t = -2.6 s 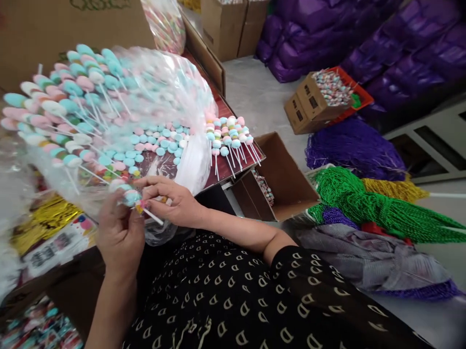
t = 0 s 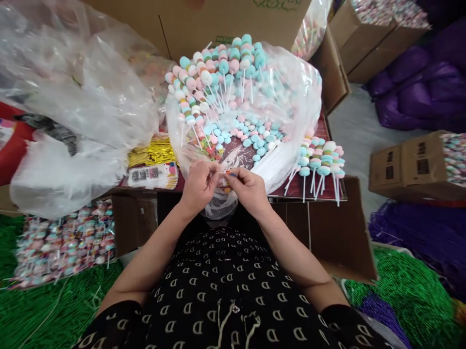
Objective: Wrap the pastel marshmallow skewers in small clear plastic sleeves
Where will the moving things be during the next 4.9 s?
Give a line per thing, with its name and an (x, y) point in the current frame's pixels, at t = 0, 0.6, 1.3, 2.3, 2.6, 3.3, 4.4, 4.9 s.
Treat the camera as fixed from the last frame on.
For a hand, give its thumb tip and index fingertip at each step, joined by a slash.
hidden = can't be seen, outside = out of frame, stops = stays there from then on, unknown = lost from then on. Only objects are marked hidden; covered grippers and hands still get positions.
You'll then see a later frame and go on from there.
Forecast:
clear printed plastic sleeve: (221, 180) (236, 181) (255, 185) (232, 165) (231, 171) (230, 177) (245, 187) (242, 187)
pastel marshmallow skewer: hidden hidden hidden (298, 154) (280, 174) (266, 182) (260, 192) (253, 192)
left hand: (220, 173)/(219, 170) (231, 177)/(224, 189) (245, 178)/(239, 188) (221, 161)/(218, 166) (219, 164)/(218, 170) (219, 170)/(220, 176) (237, 181)/(232, 185) (236, 183)/(230, 184)
right hand: (223, 173)/(222, 176) (244, 175)/(243, 181) (294, 170)/(280, 186) (301, 186)/(297, 182) (299, 197)/(294, 194) (300, 198)/(291, 196) (293, 203)/(283, 206) (283, 204)/(280, 206)

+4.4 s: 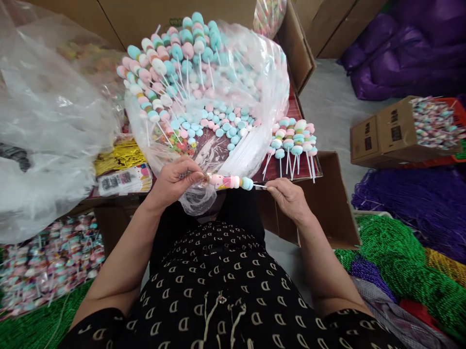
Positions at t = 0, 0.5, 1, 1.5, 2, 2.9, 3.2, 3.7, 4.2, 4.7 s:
clear printed plastic sleeve: (215, 179) (212, 180) (197, 160) (179, 132) (189, 137) (191, 132) (187, 149) (180, 151) (180, 153) (186, 157)
pastel marshmallow skewer: (233, 181) (227, 183) (218, 174) (210, 166) (205, 161) (207, 160) (200, 166) (196, 164) stops
left hand: (205, 174)/(202, 178) (204, 176)/(201, 178) (136, 123)/(193, 125) (191, 128)/(200, 120) (211, 146)/(217, 145) (204, 164)/(212, 151) (207, 149)/(207, 158) (194, 149)/(200, 155) (191, 149)/(201, 152) (205, 162)/(210, 172)
right hand: (267, 187)/(261, 191) (260, 189)/(258, 192) (246, 187)/(242, 193) (234, 190)/(230, 194) (228, 189)/(220, 198) (226, 187)/(218, 192) (220, 191)/(213, 197) (219, 188)/(212, 184) (223, 187)/(214, 197) (217, 184)/(211, 197)

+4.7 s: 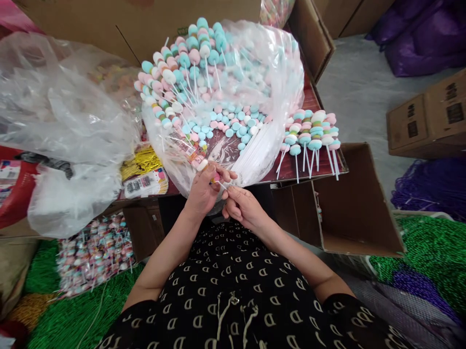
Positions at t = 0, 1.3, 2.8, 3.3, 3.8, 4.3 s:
clear printed plastic sleeve: (197, 160) (202, 152) (191, 155) (221, 171) (198, 168) (105, 173)
pastel marshmallow skewer: (204, 168) (204, 153) (191, 155) (221, 173) (197, 170) (108, 176)
left hand: (214, 164)/(220, 173) (225, 174)/(222, 186) (209, 165)/(214, 182) (225, 193)/(225, 206) (192, 187)/(206, 192) (122, 183)/(134, 190)
right hand: (227, 186)/(223, 198) (236, 183)/(228, 178) (216, 191)/(209, 188) (212, 174)/(204, 166) (192, 182)/(197, 171) (150, 167)/(146, 167)

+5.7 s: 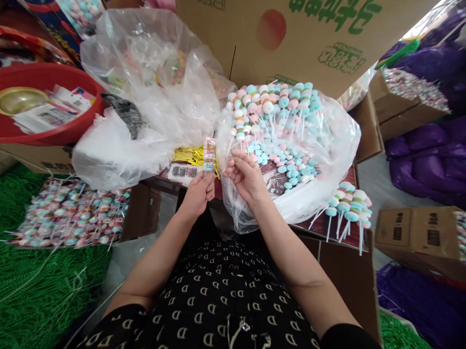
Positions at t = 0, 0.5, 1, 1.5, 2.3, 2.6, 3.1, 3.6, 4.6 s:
clear printed plastic sleeve: (210, 155) (232, 163) (239, 165) (253, 177) (250, 168) (253, 169) (251, 170) (249, 170) (264, 192)
pastel marshmallow skewer: (210, 158) (231, 165) (238, 167) (252, 180) (248, 170) (251, 172) (250, 173) (249, 171) (263, 195)
gold twist tie: (225, 173) (234, 181) (237, 185) (243, 196) (243, 188) (243, 188) (246, 187) (244, 184) (262, 181)
left hand: (218, 171)/(211, 179) (232, 178)/(227, 185) (238, 176)/(234, 190) (243, 189)/(239, 206) (244, 183)/(245, 195) (244, 186)/(240, 194) (247, 185)/(242, 190) (243, 184)/(244, 189) (254, 182)/(248, 193)
right hand: (231, 156)/(232, 154) (240, 175)/(236, 173) (241, 184)/(238, 187) (245, 193)/(235, 190) (247, 184)/(242, 192) (249, 186)/(243, 193) (249, 187)/(246, 181) (248, 187)/(242, 183) (268, 175)/(265, 181)

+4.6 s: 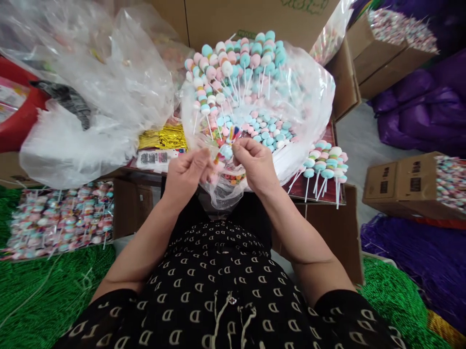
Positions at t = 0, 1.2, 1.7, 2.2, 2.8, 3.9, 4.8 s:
clear printed plastic sleeve: (227, 161) (263, 181) (339, 226) hidden hidden hidden hidden
pastel marshmallow skewer: (227, 165) (264, 183) (339, 227) hidden hidden hidden hidden
gold twist tie: (223, 150) (269, 198) (333, 237) hidden hidden hidden hidden
clear printed plastic sleeve: hidden hidden hidden hidden (241, 197) (244, 185) (264, 180)
left hand: (210, 151)/(213, 165) (254, 190)/(254, 179) (173, 156)/(170, 154) unknown
right hand: (227, 142)/(229, 151) (274, 188)/(272, 192) (333, 235)/(339, 239) (355, 223)/(357, 220) (256, 177)/(250, 181) (255, 174)/(253, 178) (276, 177)/(270, 170)

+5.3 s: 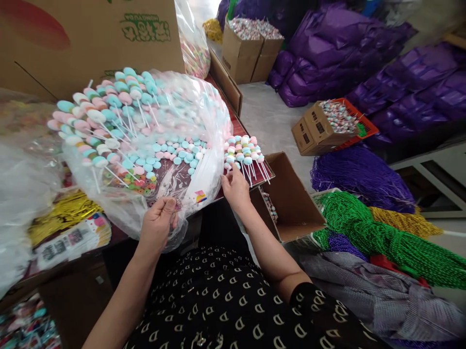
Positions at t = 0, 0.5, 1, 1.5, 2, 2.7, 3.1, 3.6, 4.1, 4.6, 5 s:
clear printed plastic sleeve: (189, 203) (167, 198) (146, 201) (152, 209) (173, 208) (173, 212) (160, 208) (160, 211) (166, 211) stops
pastel marshmallow skewer: (229, 155) (228, 154) (206, 165) (193, 194) (185, 164) (150, 190) (186, 179) (196, 202) (202, 201) stops
left hand: (176, 198)/(177, 206) (154, 200)/(155, 204) (127, 204)/(139, 208) (132, 212)/(143, 212) (153, 212)/(161, 208) (167, 209)/(172, 206) (145, 209)/(152, 207) (144, 208)/(153, 210) (153, 209)/(158, 208) (150, 208)/(155, 208) (151, 208)/(159, 207)
right hand: (221, 177)/(224, 163) (228, 172)/(231, 158) (226, 187)/(225, 185) (223, 196)/(220, 199) (206, 192)/(208, 191) (183, 205)/(191, 205) (208, 200)/(212, 199) (223, 205)/(223, 206) (228, 203)/(230, 203) stops

